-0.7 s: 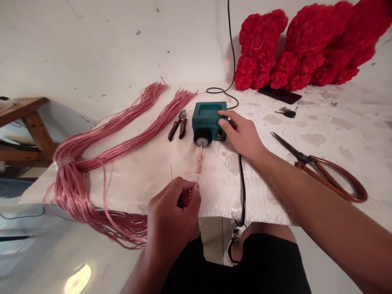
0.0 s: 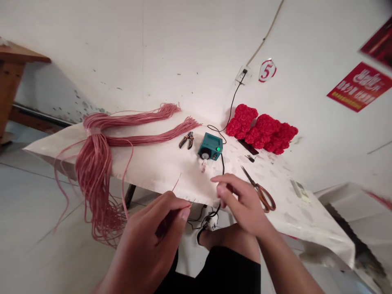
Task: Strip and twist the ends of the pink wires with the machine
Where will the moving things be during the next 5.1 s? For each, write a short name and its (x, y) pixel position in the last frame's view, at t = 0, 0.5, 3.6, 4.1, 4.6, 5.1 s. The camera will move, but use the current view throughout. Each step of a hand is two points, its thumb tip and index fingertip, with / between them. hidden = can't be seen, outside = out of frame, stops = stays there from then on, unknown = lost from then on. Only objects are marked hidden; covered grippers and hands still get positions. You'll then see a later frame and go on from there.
pink wire: (123, 189) (132, 210) (184, 200) (198, 203) (198, 205) (194, 206)
left hand: (183, 208)/(191, 212) (200, 240)/(205, 248) (215, 244)/(206, 235) (220, 245)/(218, 242) (222, 252)/(225, 251) (223, 256)/(225, 250)
right hand: (219, 186)/(211, 181) (212, 245)/(202, 234) (233, 242)/(223, 243) (244, 260)/(242, 259) (245, 262)/(243, 263) (242, 264)/(241, 267)

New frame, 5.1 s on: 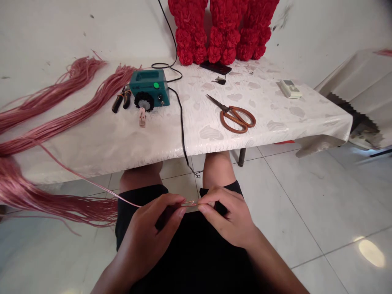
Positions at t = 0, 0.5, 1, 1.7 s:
pink wire: (101, 187) (107, 189) (107, 191) (92, 191)
left hand: (182, 209)/(184, 201) (181, 208)/(186, 210) (181, 210)/(188, 210) (146, 209)/(154, 200)
right hand: (201, 208)/(201, 210) (210, 201)/(207, 204) (203, 206)/(201, 211) (208, 198)/(205, 203)

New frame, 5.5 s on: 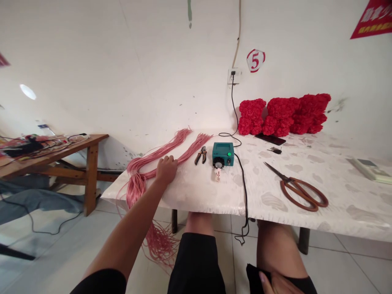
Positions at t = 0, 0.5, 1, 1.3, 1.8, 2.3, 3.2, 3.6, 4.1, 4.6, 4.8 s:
left hand: (178, 167)/(176, 162) (177, 165)/(174, 160) (180, 169)/(177, 165) (181, 167)/(177, 165) (182, 167)/(178, 165) (184, 167)/(179, 165) (185, 167)/(181, 164) (186, 173)/(181, 169) (184, 172)/(179, 169) (182, 172)/(180, 167) (186, 169)/(183, 167)

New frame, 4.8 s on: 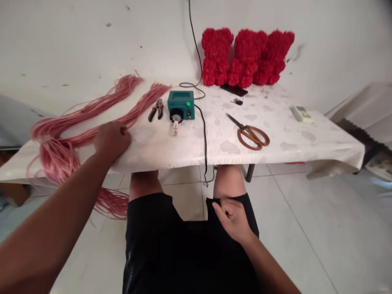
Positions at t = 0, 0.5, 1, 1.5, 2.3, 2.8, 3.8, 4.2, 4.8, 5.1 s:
pink wire: hidden (147, 111) (121, 40) (118, 188) (107, 210) (109, 219) (118, 211) (119, 206) stops
left hand: (131, 133)/(127, 131) (151, 122)/(148, 120) (143, 68)/(143, 75) (168, 183)/(170, 188) (186, 208)/(194, 204) (184, 213)/(189, 220) (192, 217)/(186, 234) (193, 219)/(189, 235) (195, 221)/(194, 238) (193, 220)/(195, 233)
right hand: (217, 204)/(231, 218) (216, 208)/(227, 222) (214, 208)/(224, 221) (177, 202)/(177, 176) (165, 222)/(163, 229) (198, 207)/(191, 207) (200, 218)/(204, 225) (202, 219)/(205, 226) (201, 220)/(204, 229) (201, 221)/(197, 218)

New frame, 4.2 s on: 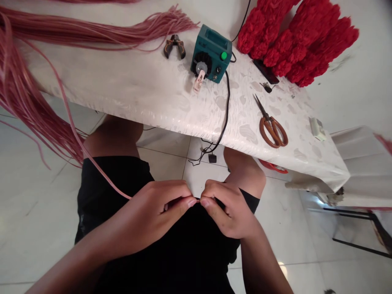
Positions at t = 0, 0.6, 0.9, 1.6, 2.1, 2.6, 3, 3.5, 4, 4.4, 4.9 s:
pink wire: (87, 153) (93, 153) (93, 154) (93, 156) (105, 165) (98, 160) (96, 156) (96, 157) (101, 159) (101, 158) (98, 160)
left hand: (193, 198)/(181, 214) (195, 201)/(189, 220) (194, 199)/(192, 214) (195, 199)/(196, 212) (200, 213)/(185, 228) (196, 197)/(195, 212) (194, 196)/(196, 210) (196, 200)/(198, 212) (197, 203)/(199, 214) (200, 203)/(201, 212) (200, 206)/(194, 216)
right hand: (203, 200)/(207, 210) (205, 202)/(206, 213) (206, 204)/(200, 198) (205, 202)/(200, 202) (211, 209)/(219, 219) (203, 205)/(201, 200) (201, 201)/(201, 200) (206, 205)/(210, 210) (214, 205)/(218, 210) (216, 204)/(203, 194) (212, 204)/(207, 210)

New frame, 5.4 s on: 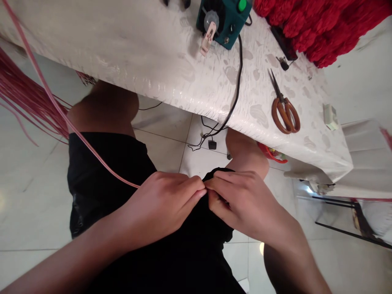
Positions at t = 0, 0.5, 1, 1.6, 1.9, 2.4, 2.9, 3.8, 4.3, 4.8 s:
pink wire: (73, 129) (77, 129) (84, 125) (86, 125) (86, 126) (93, 128) (92, 128) (89, 127) (88, 127) (82, 121)
left hand: (201, 191)/(193, 202) (199, 192)/(187, 204) (203, 200)/(185, 211) (202, 201)/(187, 213) (202, 200)/(185, 211) (200, 204)/(185, 213) (200, 202)/(187, 212) (200, 195)/(198, 207) (200, 189)/(202, 198) (199, 182)/(199, 194)
right hand: (211, 190)/(212, 201) (212, 193)/(216, 204) (218, 201)/(230, 210) (216, 202)/(229, 209) (217, 201)/(224, 209) (215, 205)/(227, 212) (217, 201)/(222, 211) (217, 192)/(217, 198) (218, 175)/(217, 183) (211, 185)/(205, 187)

